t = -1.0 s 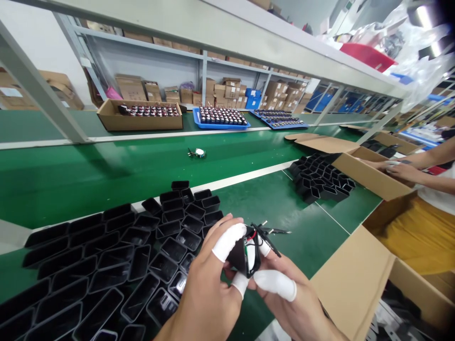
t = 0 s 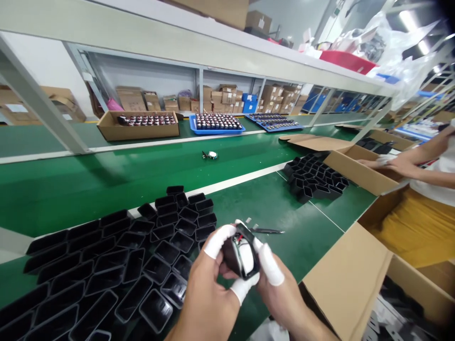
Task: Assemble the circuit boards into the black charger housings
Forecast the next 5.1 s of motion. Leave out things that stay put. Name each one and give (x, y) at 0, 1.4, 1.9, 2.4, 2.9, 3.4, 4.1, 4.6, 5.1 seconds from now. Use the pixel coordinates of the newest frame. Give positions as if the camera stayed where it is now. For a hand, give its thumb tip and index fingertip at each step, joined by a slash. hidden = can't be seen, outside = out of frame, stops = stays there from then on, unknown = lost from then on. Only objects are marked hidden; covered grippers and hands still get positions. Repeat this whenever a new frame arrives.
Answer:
green circuit board with white pad and black cover: (212, 155) (232, 153) (242, 154) (273, 200) (302, 235) (282, 234) (274, 234) stops
right hand: (259, 246)/(232, 239) (231, 158)/(231, 154) (239, 146)/(237, 150) (268, 192)/(264, 194) (323, 250)/(301, 214) (302, 270)/(288, 215) (278, 280)/(282, 220) (276, 275)/(278, 220) (276, 276)/(277, 221)

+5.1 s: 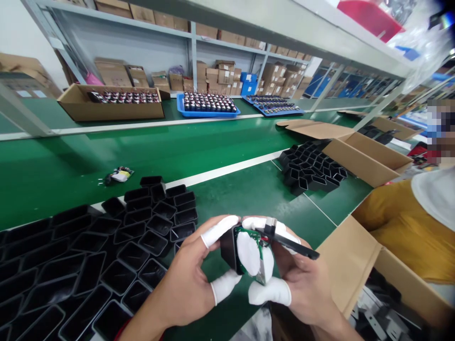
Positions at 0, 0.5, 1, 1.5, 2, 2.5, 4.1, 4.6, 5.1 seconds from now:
green circuit board with white pad and black cover: (250, 252) (249, 253) (248, 251) (247, 257) (242, 253) (240, 250) (328, 199) stops
black charger housing: (230, 248) (231, 251) (228, 251) (235, 256) (238, 250) (239, 243) (322, 201) stops
green circuit board with white pad and black cover: (122, 174) (122, 174) (122, 174) (122, 174) (122, 174) (122, 174) (122, 174) (215, 134) (195, 134)
left hand: (242, 272)/(244, 223) (242, 274)/(242, 223) (241, 273)/(241, 223) (240, 279)/(247, 231) (243, 271)/(242, 225) (238, 262)/(241, 224) unknown
right hand: (250, 308)/(257, 233) (252, 307)/(256, 230) (245, 302)/(251, 236) (248, 290)/(258, 234) (255, 262)/(245, 225) (245, 246)/(232, 223) (322, 170)/(330, 172) (229, 153)/(228, 149) (254, 145)/(247, 150)

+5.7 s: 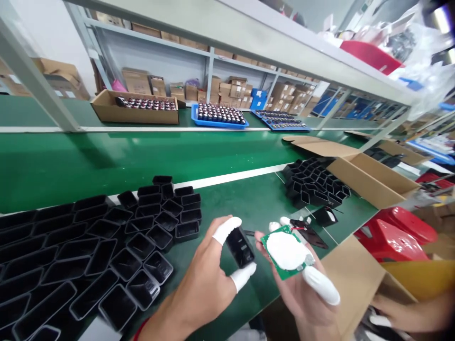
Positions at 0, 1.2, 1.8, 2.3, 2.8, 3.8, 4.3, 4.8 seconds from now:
green circuit board with white pad and black cover: (286, 251) (256, 257) (252, 258) (250, 255) (245, 246) (252, 244) (261, 248) (331, 219)
black charger housing: (240, 248) (235, 252) (236, 252) (236, 253) (238, 247) (241, 248) (252, 251) (321, 220)
left hand: (246, 261)/(236, 222) (251, 274)/(252, 230) (250, 271)/(252, 232) (245, 272)/(252, 235) (243, 261)/(245, 224) (244, 263)/(245, 223) (239, 259)/(239, 229) (244, 307)/(255, 280)
right hand: (311, 269)/(296, 232) (258, 288)/(268, 237) (251, 291)/(266, 237) (249, 289)/(260, 235) (244, 256)/(237, 242) (248, 248)/(239, 240) (245, 261)/(244, 242) (316, 218)/(318, 219)

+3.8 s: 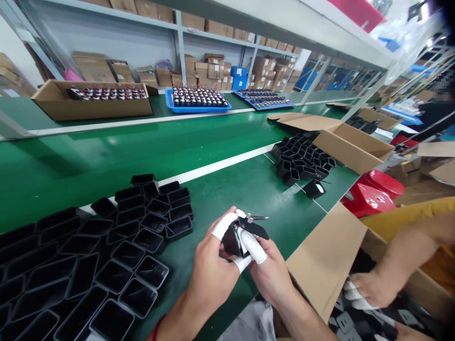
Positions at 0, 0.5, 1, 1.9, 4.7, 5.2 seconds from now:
green circuit board with white pad and black cover: hidden (278, 232) (320, 192) (299, 193) stops
black charger housing: (233, 240) (267, 236) (316, 194) (294, 195) stops
black charger housing: (178, 228) (178, 228) (178, 228) (199, 229) hidden hidden
black tweezers: (257, 218) (257, 218) (257, 218) (236, 217) hidden hidden
left hand: (240, 251)/(236, 212) (235, 247)/(231, 218) (245, 292)/(253, 264) (174, 256)/(194, 241) unknown
right hand: (241, 238)/(231, 230) (241, 250)/(238, 231) (305, 193)/(307, 194) (245, 226)/(243, 210) (88, 197)/(79, 183) (0, 235)/outside

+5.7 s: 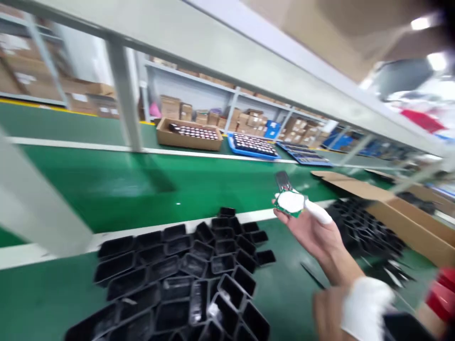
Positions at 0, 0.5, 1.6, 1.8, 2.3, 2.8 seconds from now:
black charger housing: (405, 328) (378, 324) (353, 307) (351, 306) (343, 305) (340, 296)
green circuit board with white pad and black cover: (290, 202) outside (421, 310) (417, 310) (409, 309) (385, 299)
left hand: (361, 327)/(350, 300) outside/(368, 286) (381, 336)/(370, 281) (378, 337)/(367, 279) (364, 333)/(353, 277) (372, 335)/(335, 270)
right hand: (301, 200)/(281, 183) outside outside/(435, 290) outside/(426, 290) outside/(389, 280) outside/(369, 269)

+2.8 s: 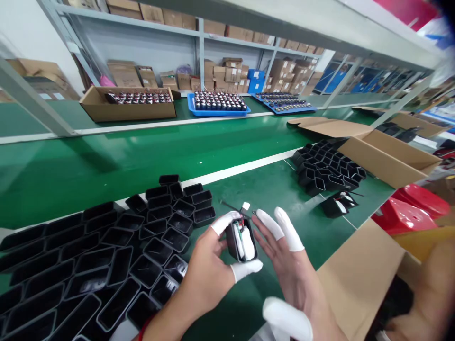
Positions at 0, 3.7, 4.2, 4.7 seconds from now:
black charger housing: (241, 241) hidden hidden (292, 204)
green circuit board with white pad and black cover: (245, 242) hidden hidden (300, 202)
black charger housing: (204, 216) hidden hidden (218, 225)

